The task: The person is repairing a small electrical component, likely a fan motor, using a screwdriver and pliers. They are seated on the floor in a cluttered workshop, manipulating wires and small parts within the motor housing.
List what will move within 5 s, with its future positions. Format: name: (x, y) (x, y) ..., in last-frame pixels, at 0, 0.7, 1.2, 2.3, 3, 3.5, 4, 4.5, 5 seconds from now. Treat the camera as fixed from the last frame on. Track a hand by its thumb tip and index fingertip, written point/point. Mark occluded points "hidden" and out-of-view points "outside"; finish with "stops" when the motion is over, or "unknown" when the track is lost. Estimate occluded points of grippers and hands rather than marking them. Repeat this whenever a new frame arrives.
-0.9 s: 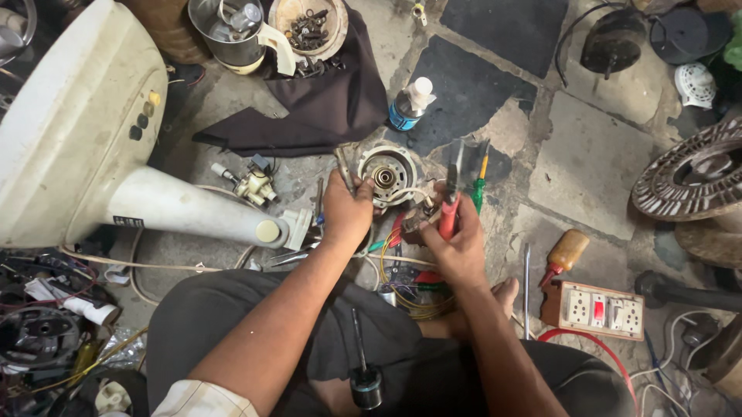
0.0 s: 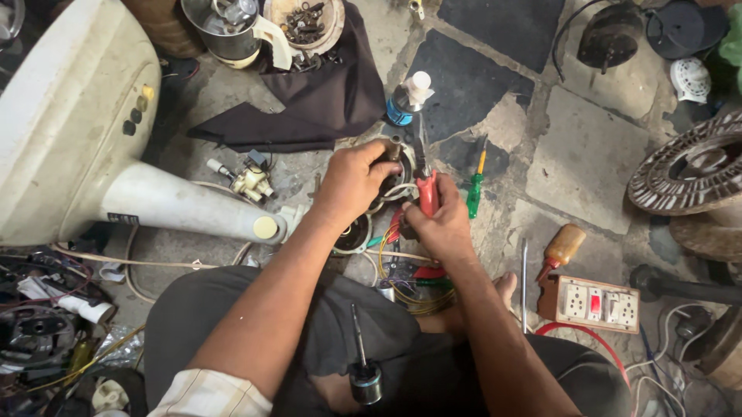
red-handled pliers: (425, 176) (486, 168) (521, 202) (535, 221) (450, 280) (446, 287) (440, 291) (438, 295) (534, 198)
short metal tube punch: (392, 154) (407, 171) (361, 139) (407, 172) (346, 303) (85, 251) (396, 138) (397, 145) (404, 156)
left hand: (400, 167)/(393, 150) (404, 186)/(402, 162) (372, 153)/(374, 142) (396, 187)/(404, 163) (355, 311)/(327, 298) (126, 268)/(131, 266) (403, 152)/(403, 139) (407, 160)/(404, 147) (413, 168)/(405, 157)
right hand: (406, 207)/(424, 189) (452, 199)/(482, 178) (504, 237)/(526, 216) (490, 239)/(517, 231) (476, 299)/(467, 271) (476, 309)/(457, 278) (470, 313)/(452, 281) (469, 317)/(449, 283) (522, 237)/(529, 203)

